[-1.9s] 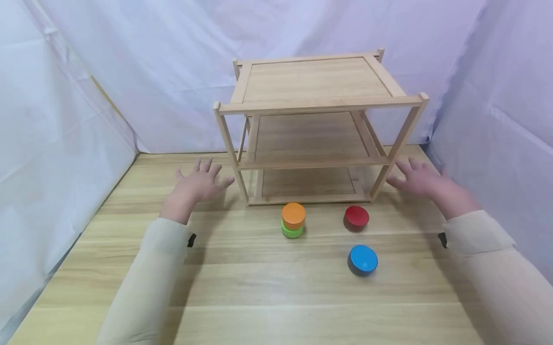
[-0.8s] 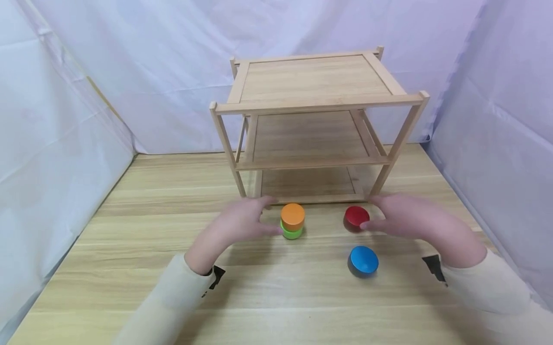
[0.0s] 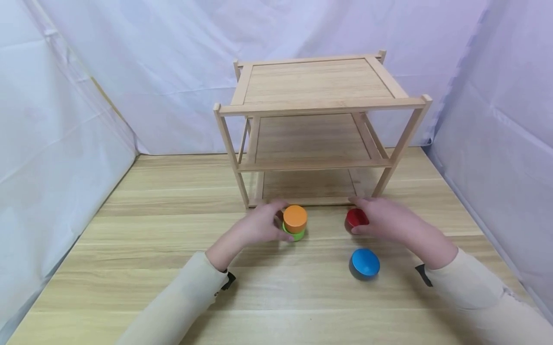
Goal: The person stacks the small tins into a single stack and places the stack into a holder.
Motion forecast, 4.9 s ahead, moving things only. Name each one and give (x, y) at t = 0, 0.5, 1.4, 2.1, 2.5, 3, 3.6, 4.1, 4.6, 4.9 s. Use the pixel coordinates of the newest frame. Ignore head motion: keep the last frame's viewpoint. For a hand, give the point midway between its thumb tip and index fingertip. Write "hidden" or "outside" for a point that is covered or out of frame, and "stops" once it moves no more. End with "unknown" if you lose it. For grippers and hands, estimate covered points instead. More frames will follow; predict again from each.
red round tin: (356, 220) (355, 221) (353, 213) (342, 204) (332, 203) (319, 203) (307, 208) (304, 212) stops
orange round tin: (295, 218) (296, 219) (297, 220) (300, 222) (301, 230) stops
right hand: (352, 218) (354, 224) (352, 217) (339, 210) (327, 207) (315, 208) (304, 213) (300, 217) stops

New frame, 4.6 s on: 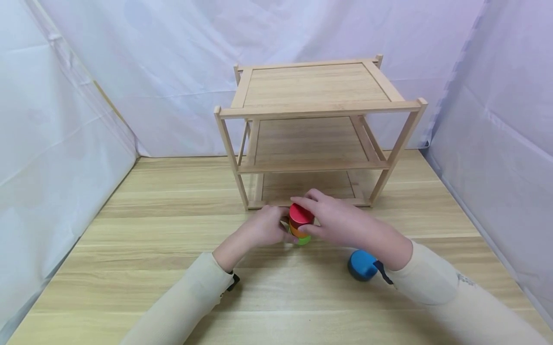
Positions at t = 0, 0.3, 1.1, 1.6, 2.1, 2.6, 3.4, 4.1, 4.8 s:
blue round tin: (362, 265) (362, 265) (362, 265) (362, 265) (362, 265) (355, 266) (349, 259) (353, 241) (353, 216)
right hand: (297, 218) (297, 218) (307, 217) (325, 235) (344, 272) (355, 276) (351, 267) (350, 248) (349, 220)

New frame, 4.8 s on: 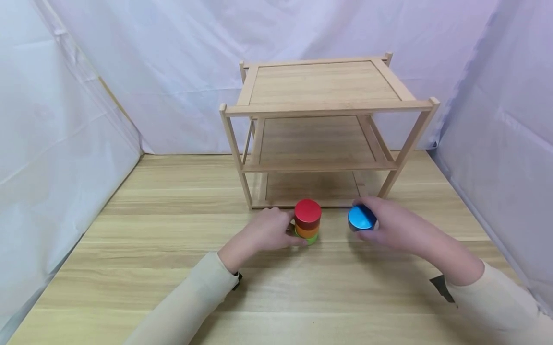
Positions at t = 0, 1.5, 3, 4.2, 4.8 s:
blue round tin: (361, 218) (332, 206) (333, 214) stops
right hand: (355, 222) (323, 209) (322, 216) stops

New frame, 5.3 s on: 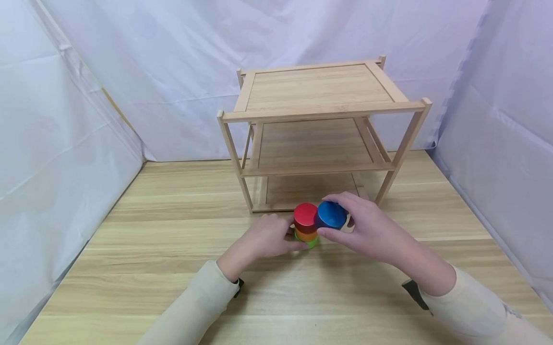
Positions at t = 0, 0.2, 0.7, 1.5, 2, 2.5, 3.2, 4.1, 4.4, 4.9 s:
blue round tin: (331, 216) (331, 216) (331, 216) (334, 211) (332, 199) (311, 200) (305, 207) (303, 210) (304, 207) (311, 207)
right hand: (323, 220) (323, 219) (322, 220) (326, 212) (324, 199) (302, 201) (297, 207) (298, 212) (299, 210) (305, 210)

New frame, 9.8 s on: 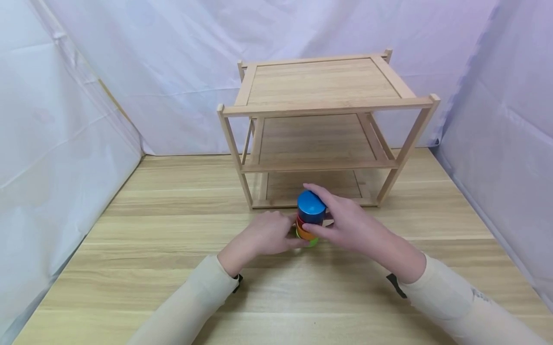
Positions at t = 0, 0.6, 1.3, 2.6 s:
green round tin: (313, 242) (313, 242) (298, 235) hidden
right hand: (305, 208) (315, 212) (310, 235) (309, 235)

